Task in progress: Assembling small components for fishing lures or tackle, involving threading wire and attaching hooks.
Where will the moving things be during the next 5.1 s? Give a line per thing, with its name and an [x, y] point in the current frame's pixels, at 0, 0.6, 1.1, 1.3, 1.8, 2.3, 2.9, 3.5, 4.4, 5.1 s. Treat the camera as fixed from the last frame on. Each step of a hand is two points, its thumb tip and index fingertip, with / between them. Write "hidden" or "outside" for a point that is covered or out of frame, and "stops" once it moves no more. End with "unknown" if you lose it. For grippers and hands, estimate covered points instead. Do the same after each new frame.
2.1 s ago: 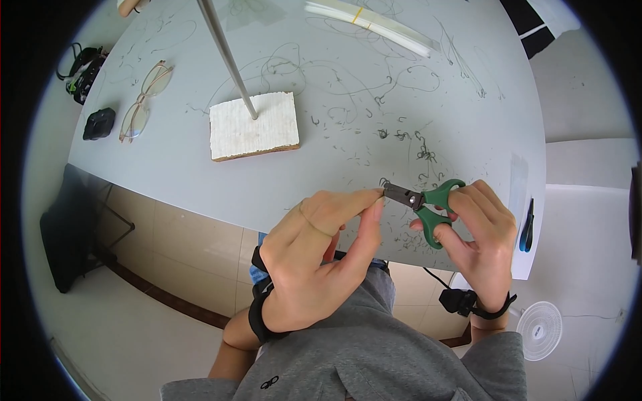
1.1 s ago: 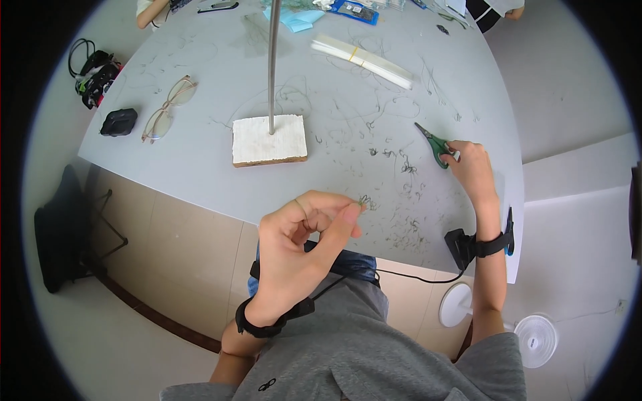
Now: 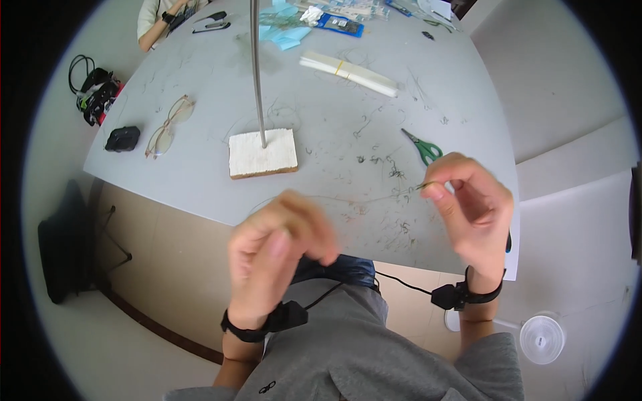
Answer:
fishing hooks tied on green line: [421, 186] [315, 24] [283, 10] [274, 11] outside [273, 2] hidden hidden hidden hidden
clear plastic sleeve: hidden hidden hidden hidden hidden hidden hidden [480, 213] [502, 208] [443, 56]
left hand: [303, 225]/[321, 217] [192, 194]/[188, 188] [186, 148]/[165, 98] [181, 136]/[105, 91] [121, 127]/[126, 116] [164, 124]/[174, 115] [205, 205]/[212, 176] [245, 217]/[255, 212] [276, 215]/[281, 200] [394, 173]/[403, 160]
right hand: [426, 189]/[429, 182] [335, 26]/[334, 15] [294, 6]/outside [292, 8]/outside outside outside [523, 116]/[519, 118] [477, 190]/[491, 193] [520, 169]/[518, 169] outside

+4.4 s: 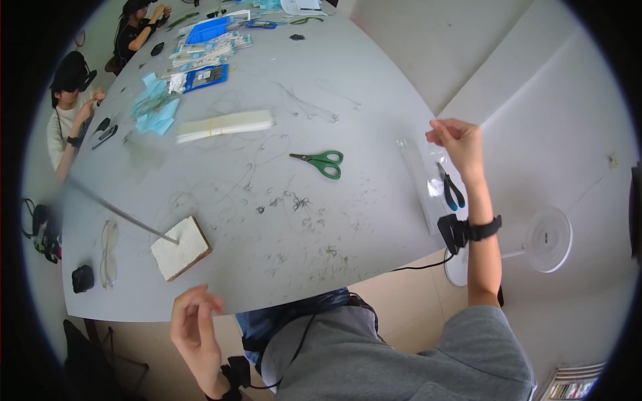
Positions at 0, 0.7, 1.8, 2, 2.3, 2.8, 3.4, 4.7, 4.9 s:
clear plastic sleeve: [434, 170] [190, 133] hidden hidden [64, 127] [152, 191] [135, 190] [77, 58] [68, 81]
left hand: [206, 304]/[205, 288] [242, 252]/[245, 234] [44, 143]/[56, 131] [51, 141]/[58, 129] [74, 161]/[82, 150] [165, 231]/[159, 221] [88, 168]/[91, 163] unknown
right hand: [433, 123]/[431, 124] [56, 106]/[76, 91] [96, 188]/[92, 183] [97, 187]/[92, 179] [121, 201]/[112, 170] [131, 199]/[120, 190] [124, 200]/[124, 192] unknown

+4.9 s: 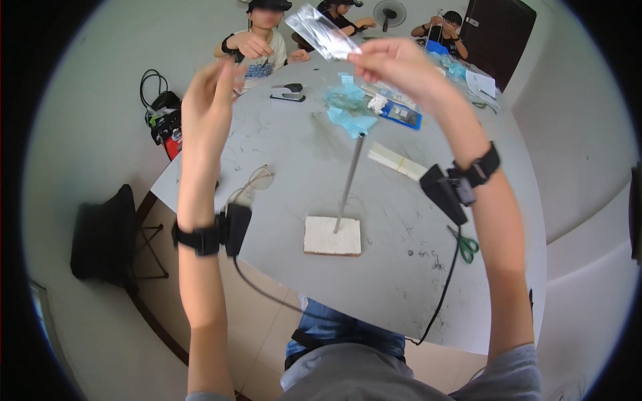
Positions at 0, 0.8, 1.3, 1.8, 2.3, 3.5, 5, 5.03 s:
clear plastic sleeve: [326, 35] [334, 127] [330, 135] [330, 135] [330, 135] hidden hidden hidden
fishing hooks tied on green line: hidden hidden hidden hidden [514, 207] [549, 210] [448, 266] [448, 266]
left hand: [231, 67]/[231, 61] [239, 254]/[244, 241] [257, 274]/[262, 264] [274, 280]/[280, 268] [298, 274]/[304, 267] [450, 223]/[459, 196] [391, 286]/[393, 305] [389, 288]/[390, 307]
right hand: [348, 58]/[347, 65] [342, 115]/[352, 109] [382, 142]/[386, 139] [451, 185]/[449, 177] [516, 206]/[517, 204] [551, 178]/[546, 181] [451, 242]/[453, 240] [454, 242]/[456, 240]

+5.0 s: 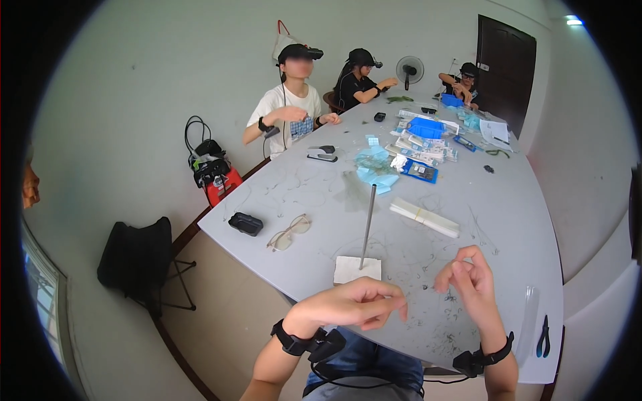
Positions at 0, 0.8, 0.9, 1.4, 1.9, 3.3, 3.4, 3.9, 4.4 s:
fishing hooks tied on green line: [448, 284] [433, 290] [437, 296] [433, 300] [431, 290] [396, 338] [394, 339] [404, 311] [404, 303]
left hand: [399, 300]/[401, 318] [424, 268]/[430, 292] [427, 259]/[434, 285] [418, 237]/[423, 263] [416, 236]/[418, 263] [428, 304]/[426, 326] [424, 304]/[421, 326] [423, 277]/[422, 301] [448, 267]/[435, 298]
right hand: [454, 266]/[456, 265] [445, 288]/[437, 284] [447, 288]/[434, 289] [447, 288]/[417, 298] [436, 290]/[423, 284] [401, 320]/[378, 320] [399, 318]/[381, 322] [413, 307]/[403, 306] [406, 300]/[398, 305]

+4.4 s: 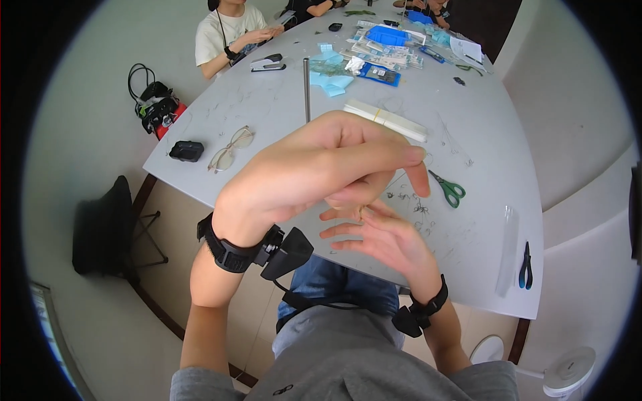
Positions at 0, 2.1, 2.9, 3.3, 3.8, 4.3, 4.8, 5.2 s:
fishing hooks tied on green line: [361, 212] [370, 233] [376, 247] [378, 257] [385, 265] [383, 251] stops
left hand: [418, 154]/[402, 202] [354, 232]/[341, 174] [364, 251]/[368, 248] [365, 259]/[371, 256] [368, 273]/[374, 274] [371, 263]/[375, 257] stops
right hand: [366, 209]/[358, 217] [380, 240]/[381, 235] [382, 258]/[384, 246] [384, 263]/[388, 254] [387, 276]/[394, 262] [390, 259]/[397, 238] [386, 256]/[392, 241] [380, 258]/[382, 236]

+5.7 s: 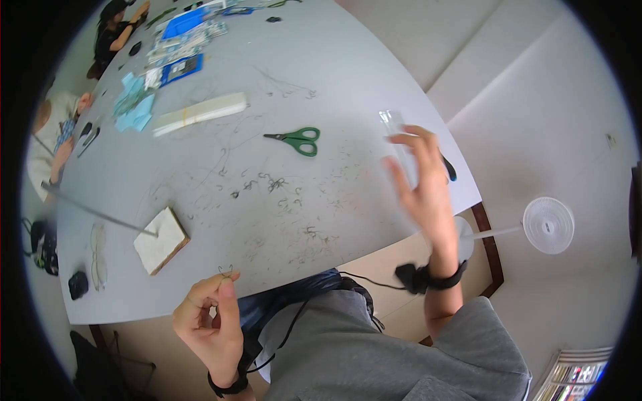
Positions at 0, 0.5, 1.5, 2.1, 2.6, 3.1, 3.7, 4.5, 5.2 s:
green-handled scissors: [297, 139] [297, 139] [297, 139] [297, 139] [297, 139] [297, 139] [297, 139] [308, 126] [283, 274]
black and blue pliers: [448, 168] [438, 155] [266, 296] [225, 327] [220, 339] [235, 328] [435, 170] [353, 240] [353, 240]
fishing hooks tied on green line: [227, 272] [236, 266] [209, 307] [218, 311] [226, 305] [230, 306] [240, 297] [223, 295] [231, 297]
left hand: [226, 282]/[227, 280] [230, 278]/[231, 273] [210, 321]/[215, 316] [221, 324]/[222, 322] [226, 325]/[223, 322] [230, 323]/[227, 317] [241, 306]/[242, 306] [225, 304]/[225, 299] [238, 310]/[231, 304]
right hand: [397, 164]/[400, 148] [439, 166]/[447, 167] [308, 286]/[313, 272] [284, 309]/[292, 289] [287, 305]/[295, 289] [291, 302]/[298, 287] [439, 169]/[447, 171] [326, 126]/[324, 118] [307, 283]/[298, 254]

